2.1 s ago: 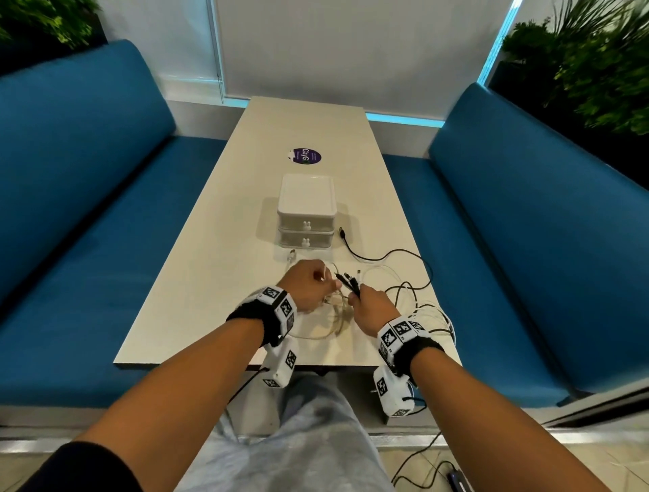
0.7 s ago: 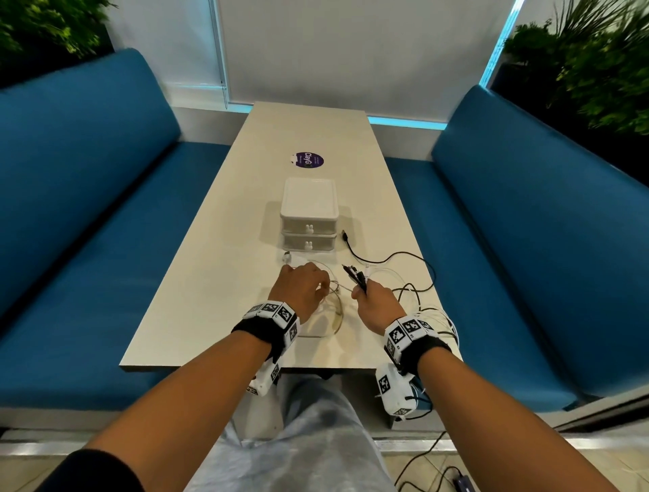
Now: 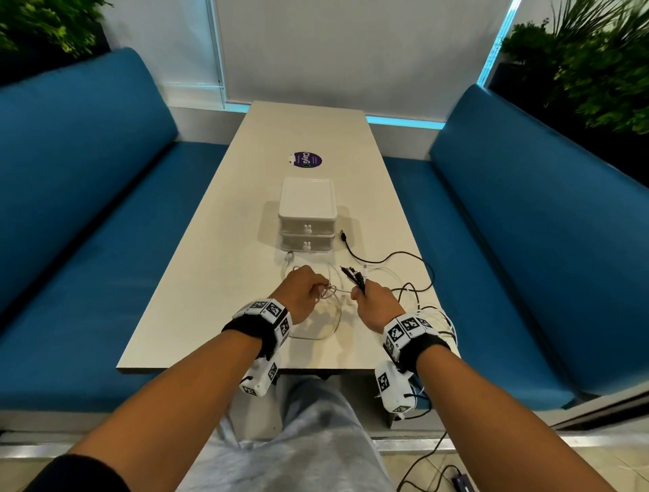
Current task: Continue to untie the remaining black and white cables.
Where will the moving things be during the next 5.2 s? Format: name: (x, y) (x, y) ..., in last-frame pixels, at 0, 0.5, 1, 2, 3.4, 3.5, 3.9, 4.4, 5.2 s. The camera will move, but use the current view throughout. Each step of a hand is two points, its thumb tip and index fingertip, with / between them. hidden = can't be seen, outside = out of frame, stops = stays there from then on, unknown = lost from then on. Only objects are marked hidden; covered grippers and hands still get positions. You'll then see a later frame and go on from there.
white charging cable: (330, 304) (328, 303) (319, 310) (312, 297) (320, 301) (321, 298) (332, 288) (330, 289) (306, 301)
left hand: (319, 284)/(325, 292) (320, 277)/(322, 285) (314, 281)/(318, 290) (296, 292)/(302, 287) (315, 281)/(323, 286) (329, 281)/(330, 283) (319, 280)/(326, 276) (317, 283)/(317, 285) (307, 292)/(302, 292)
right hand: (356, 288)/(357, 296) (354, 289)/(354, 297) (355, 291)/(357, 297) (350, 295)/(356, 301) (346, 284)/(349, 287) (341, 283)/(344, 285) (348, 288)/(353, 294) (348, 289)/(354, 293) (360, 293)/(364, 297)

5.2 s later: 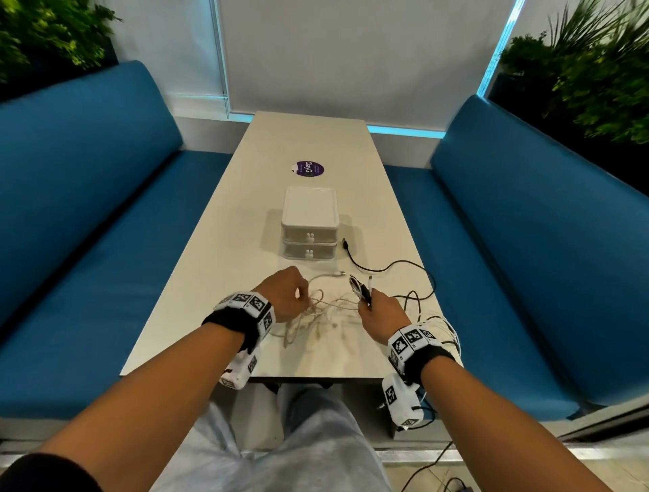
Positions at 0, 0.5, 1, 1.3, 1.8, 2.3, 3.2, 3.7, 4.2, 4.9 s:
bundle of black and white cables: (364, 293) (378, 286) (361, 288) (351, 294) (396, 292) (347, 287) (340, 289) (333, 297) (342, 299) (385, 299)
white charging cable: (309, 309) (283, 290) (265, 288) stops
left hand: (309, 300)/(305, 300) (272, 292)/(271, 256) (317, 307)/(317, 315) (315, 302)/(308, 310) (312, 288)/(306, 295) (326, 294)/(323, 299) (310, 305)/(314, 306) (310, 307)/(304, 318) (317, 308)/(314, 305) (319, 308)/(325, 294)
right hand: (362, 301)/(366, 305) (376, 292)/(376, 298) (353, 292)/(353, 299) (343, 297)/(342, 303) (393, 297)/(401, 303) (344, 292)/(347, 294) (340, 297)/(343, 285) (327, 301)/(323, 287) (347, 305)/(351, 307) (393, 306)/(394, 308)

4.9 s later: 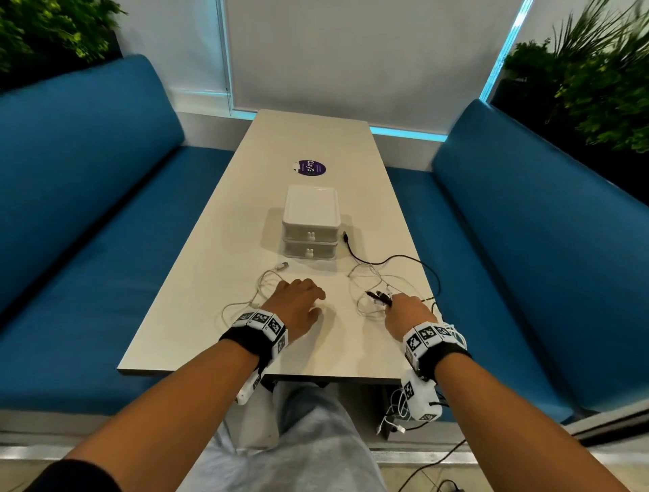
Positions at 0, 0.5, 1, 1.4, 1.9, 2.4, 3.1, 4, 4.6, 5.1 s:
bundle of black and white cables: (384, 299) (349, 300) (335, 302) (338, 290) (335, 286) (372, 278) (337, 284) (333, 278) (344, 276) (358, 287)
white charging cable: (257, 294) (257, 294) (268, 309) (266, 309) (312, 298) (308, 307) (317, 306) (318, 341) (311, 306) (314, 324)
left hand: (318, 307)/(324, 293) (317, 316)/(336, 308) (262, 313)/(269, 307) (284, 290)/(283, 281) (320, 298)/(317, 284) (306, 302)/(295, 315) (314, 301)/(303, 305) (318, 291)/(317, 302) (310, 298)/(298, 305) (279, 310)/(281, 312)
right hand: (392, 307)/(393, 309) (344, 306)/(350, 313) (331, 310)/(336, 320) (332, 297)/(326, 303) (321, 297)/(324, 301) (369, 284)/(371, 289) (337, 292)/(342, 297) (328, 287)/(327, 294) (347, 286)/(349, 284) (366, 293)/(368, 294)

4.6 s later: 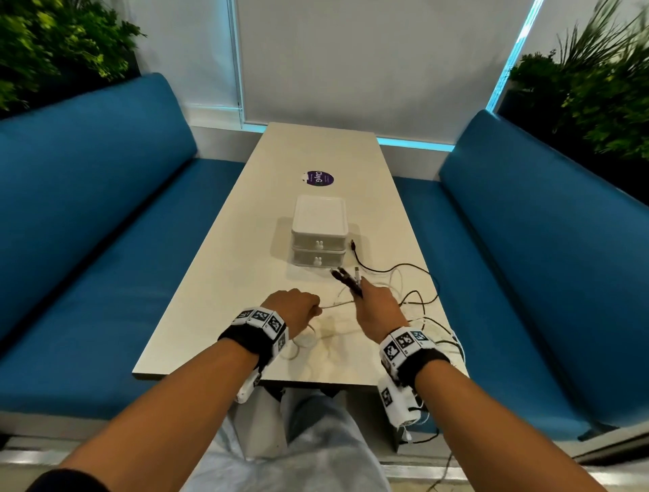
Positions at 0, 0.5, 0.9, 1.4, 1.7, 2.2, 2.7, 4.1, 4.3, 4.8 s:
bundle of black and white cables: (352, 284) (366, 295) (380, 287) (358, 302) (344, 287) (334, 300) (334, 298) (322, 297) (319, 291) (329, 269)
white charging cable: (319, 309) (325, 325) (339, 334) (337, 309) (330, 320) (318, 336) (313, 337) (305, 350) stops
left hand: (319, 305)/(307, 312) (288, 317)/(290, 319) (325, 312)/(306, 324) (322, 302)/(325, 305) (322, 264)/(331, 252) (333, 281)/(327, 284) (334, 275)/(325, 283) (319, 266)/(305, 284) (312, 260)/(298, 278) (323, 271)/(303, 308)
right hand: (354, 294)/(357, 292) (373, 301)/(375, 302) (383, 293)/(387, 295) (359, 308)/(362, 311) (343, 293)/(344, 294) (327, 306)/(324, 313) (313, 313)/(318, 293) (319, 308)/(330, 309) (324, 300)/(334, 306) (331, 280)/(334, 282)

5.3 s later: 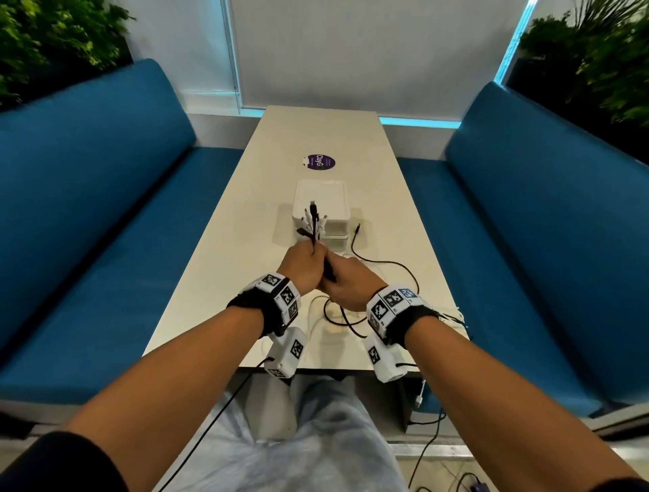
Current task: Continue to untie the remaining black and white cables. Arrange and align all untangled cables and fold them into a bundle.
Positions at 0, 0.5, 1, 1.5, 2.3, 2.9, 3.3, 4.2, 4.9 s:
bundle of black and white cables: (327, 270) (324, 275) (330, 291) (321, 289) (338, 298) (339, 295) (344, 294) (350, 293) (354, 294)
left hand: (319, 240)/(321, 261) (278, 223)/(288, 234) (302, 245)/(285, 250) (262, 278)/(250, 279) (240, 287)/(236, 291) stops
right hand: (312, 278)/(312, 259) (339, 308)/(344, 310) (358, 300)/(368, 301) (337, 299)/(341, 291) (431, 304)/(413, 285) (410, 305)/(436, 284) (436, 301)/(437, 272) (437, 299)/(460, 286) (473, 294)/(462, 269)

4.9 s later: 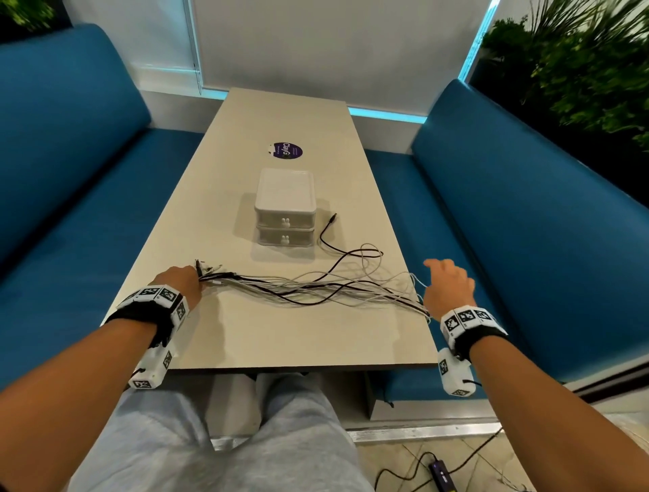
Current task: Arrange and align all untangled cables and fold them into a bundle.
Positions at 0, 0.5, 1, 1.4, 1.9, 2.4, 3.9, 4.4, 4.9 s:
bundle of black and white cables: (319, 288) (299, 288) (312, 296) (321, 297) (327, 298) (330, 299) (263, 263) (275, 233) (301, 251)
left hand: (198, 282)/(188, 289) (194, 282)/(186, 288) (195, 283)/(186, 288) (195, 283)/(186, 289) (199, 282)/(188, 291) (198, 281)/(187, 289) (243, 264)/(230, 269) (145, 183)/(130, 195) (141, 181)/(119, 201)
right hand: (434, 287)/(425, 262) (364, 275)/(361, 262) (414, 296)/(427, 309) (408, 316)/(416, 298) (438, 319)/(442, 317) (464, 326)/(457, 273) (258, 303)/(267, 250) (376, 279)/(384, 287) (449, 321)/(458, 329)

